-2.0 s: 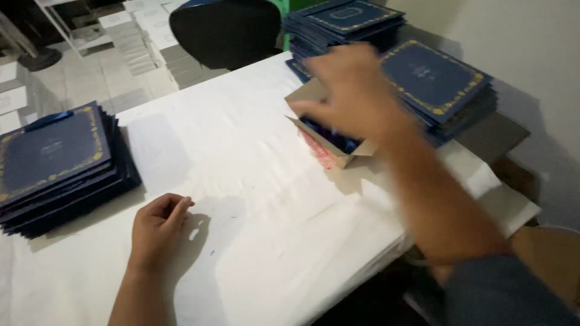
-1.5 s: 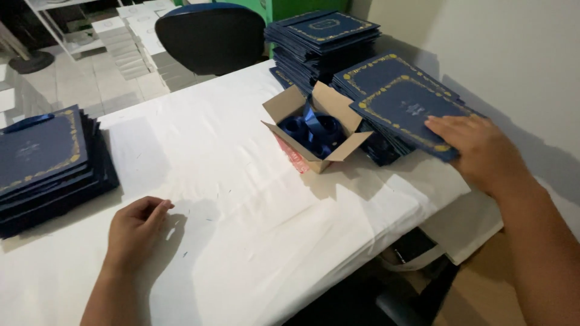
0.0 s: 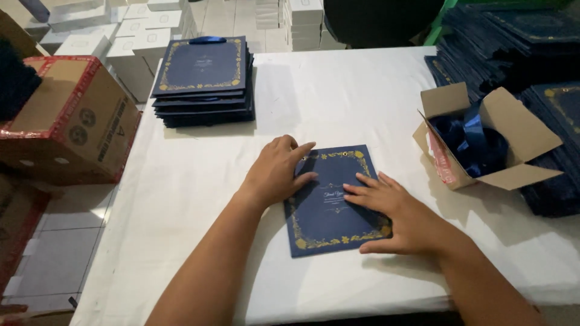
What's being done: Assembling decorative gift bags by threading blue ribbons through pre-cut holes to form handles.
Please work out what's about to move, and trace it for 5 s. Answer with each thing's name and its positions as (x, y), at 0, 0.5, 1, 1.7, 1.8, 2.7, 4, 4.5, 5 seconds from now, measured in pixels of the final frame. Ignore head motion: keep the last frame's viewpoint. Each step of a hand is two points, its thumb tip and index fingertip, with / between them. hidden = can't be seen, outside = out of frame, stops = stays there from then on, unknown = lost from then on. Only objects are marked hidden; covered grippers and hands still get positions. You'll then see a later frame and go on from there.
blue satin ribbon: hidden hidden hidden hidden hidden hidden hidden (477, 125) (539, 103)
left hand: (316, 174)/(313, 146) (326, 192)/(314, 146) (327, 191)/(315, 147) (245, 91)/(221, 76) (237, 77)/(217, 76) (209, 56)/(191, 45) (137, 80)/(97, 65) (332, 177)/(337, 153) (345, 230)/(342, 178)
right hand: (353, 254)/(344, 200) (358, 241)/(357, 191) (360, 222)/(362, 197) (360, 226)/(356, 190) (359, 228)/(356, 190) (289, 139)/(298, 131) (257, 14)/(251, 12) (485, 134)/(492, 137) (562, 80)/(559, 87)

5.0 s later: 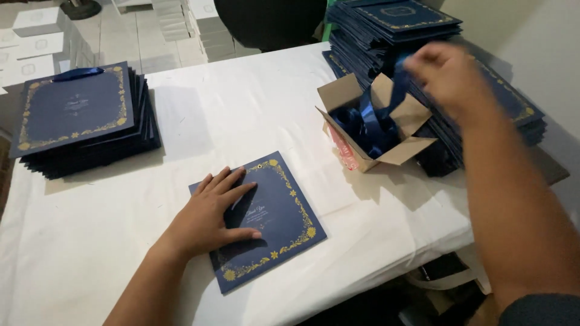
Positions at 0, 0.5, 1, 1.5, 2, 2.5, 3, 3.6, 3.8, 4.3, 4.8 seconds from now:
blue satin ribbon: (399, 83) (419, 48) (268, 212) (370, 206) (377, 208) (328, 206) (331, 200) (388, 206) stops
left hand: (265, 238)/(256, 186) (258, 228)/(244, 163) (255, 208)/(245, 220) (258, 216)/(232, 230) (271, 220)/(271, 193) (258, 201)/(254, 187) (253, 194)/(252, 196) (215, 166)/(225, 164) (239, 180)/(234, 165) (240, 185)/(243, 177) (238, 190)/(241, 185)
right hand: (408, 62)/(409, 68) (324, 70)/(313, 72) (281, 209)/(273, 194) (408, 206)/(410, 201) (309, 238)/(311, 233) (274, 182)/(258, 188) (242, 195)/(226, 172) (251, 172)/(248, 173) (256, 171)/(251, 174) (254, 177)/(248, 179) (249, 181)/(240, 185)

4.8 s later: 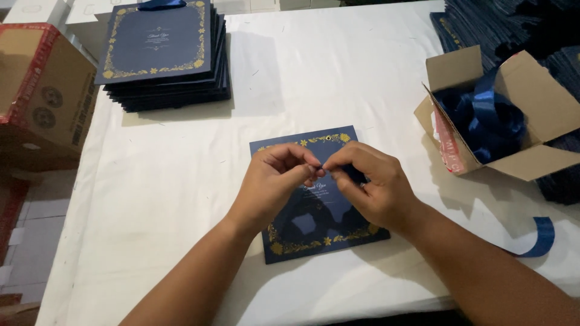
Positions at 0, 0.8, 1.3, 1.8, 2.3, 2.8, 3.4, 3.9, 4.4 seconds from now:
navy gift bag with gold floral border: (316, 193) (316, 193) (316, 193) (316, 193) (318, 195) (316, 215) (327, 225) (328, 227) (330, 230)
blue satin ribbon: (535, 250) (539, 251) (536, 250) (411, 163) (430, 159) (440, 203) (518, 239) stops
left hand: (316, 170)/(321, 165) (319, 177)/(322, 180) (319, 172)/(322, 172) (318, 169)/(315, 182) (320, 145)/(310, 130) (315, 157)/(310, 143) (321, 155)/(336, 157) (331, 163)/(338, 158) (331, 164)/(338, 158)
right hand: (333, 164)/(322, 167) (327, 174)/(322, 171) (334, 171)/(331, 170) (332, 170)/(335, 172) (351, 141)/(353, 144) (342, 151)/(344, 153) (343, 156)/(346, 158) (339, 158)/(343, 164) (336, 160)/(342, 164)

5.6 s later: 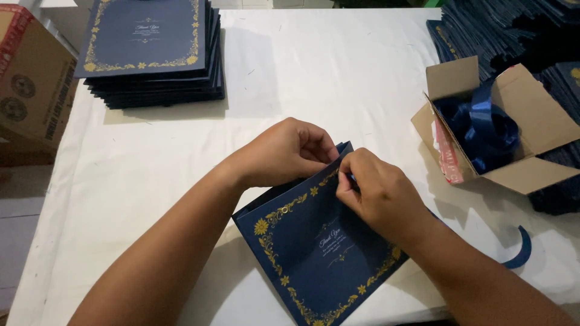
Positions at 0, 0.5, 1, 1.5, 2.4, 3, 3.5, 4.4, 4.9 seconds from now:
navy gift bag with gold floral border: (329, 242) (330, 241) (316, 243) (324, 259) (330, 258) (336, 248) stops
blue satin ribbon: (518, 259) (518, 260) (342, 172) (430, 229) (307, 132) (282, 155) (328, 156) (349, 156) (361, 153)
left hand: (336, 175)/(339, 166) (328, 169)/(338, 162) (289, 124)/(292, 121) (345, 172)/(343, 166) (306, 95)/(300, 71) (214, 92)/(227, 74) (342, 192)/(339, 191) (323, 184)/(319, 176) (326, 187)/(326, 186)
right hand: (340, 170)/(343, 176) (326, 190)/(341, 137) (324, 185)/(341, 160) (374, 188)/(359, 163) (318, 184)/(341, 166) (341, 191)/(360, 161) (344, 196)/(336, 155) (338, 186)/(334, 182) (341, 184)/(319, 175)

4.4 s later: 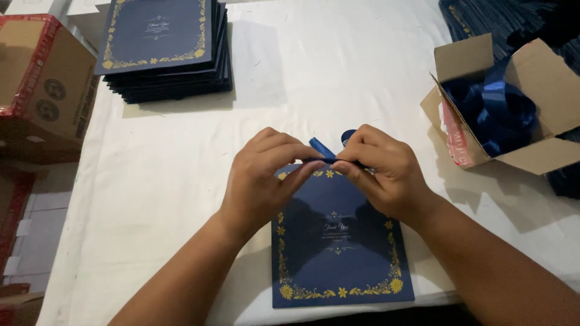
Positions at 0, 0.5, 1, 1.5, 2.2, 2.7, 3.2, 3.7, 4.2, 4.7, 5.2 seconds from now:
blue satin ribbon: (348, 137) (361, 134) (353, 131) (368, 129) (370, 128) (371, 128) (371, 131) (373, 134) (381, 132) (378, 137) (375, 138)
left hand: (324, 165)/(319, 157) (328, 170)/(328, 168) (322, 161)/(323, 161) (319, 161)/(324, 152) (317, 154)/(326, 148) (319, 163)/(325, 154) (315, 166)/(325, 162) (317, 175)/(325, 173) (316, 169)/(320, 167) (316, 169)/(323, 177) (301, 173)/(296, 164)
right hand: (338, 166)/(335, 163) (341, 164)/(320, 156) (331, 163)/(323, 161) (336, 160)/(327, 169) (334, 166)/(333, 171) (336, 167)/(330, 165) (335, 167)/(324, 167) (331, 169)/(325, 173) (328, 165)/(326, 166) (325, 173)/(323, 176) (328, 174)/(335, 179)

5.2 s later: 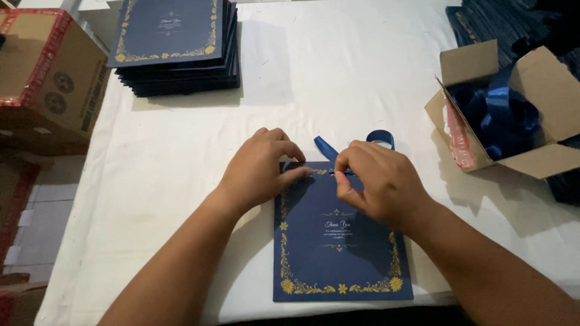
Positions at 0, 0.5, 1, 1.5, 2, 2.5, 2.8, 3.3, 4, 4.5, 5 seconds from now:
navy gift bag with gold floral border: (339, 227) (359, 204) (362, 211) (362, 201) (364, 205) (365, 206) (364, 215) (304, 238) (318, 244) (325, 242) (328, 243)
blue satin ribbon: (381, 136) (411, 127) (390, 143) (390, 133) (385, 135) (388, 137) (403, 153) (337, 233) (337, 213) (323, 203) (322, 198)
left hand: (306, 170)/(301, 160) (311, 171)/(306, 167) (317, 162)/(324, 166) (317, 167)/(330, 163) (320, 175)/(327, 167) (318, 174)/(327, 166) (305, 159)/(315, 137) (293, 140)/(280, 123) (282, 151)/(276, 156) (290, 148)/(266, 167) (276, 147)/(271, 153)
right hand: (333, 170)/(339, 175) (327, 177)/(333, 179) (328, 167)/(329, 169) (335, 173)/(339, 173) (327, 179)/(333, 181) (321, 188)/(323, 159) (321, 215)/(323, 165) (357, 133)/(364, 142) (339, 144)/(346, 141) (336, 146)/(362, 163) (340, 143)/(349, 145)

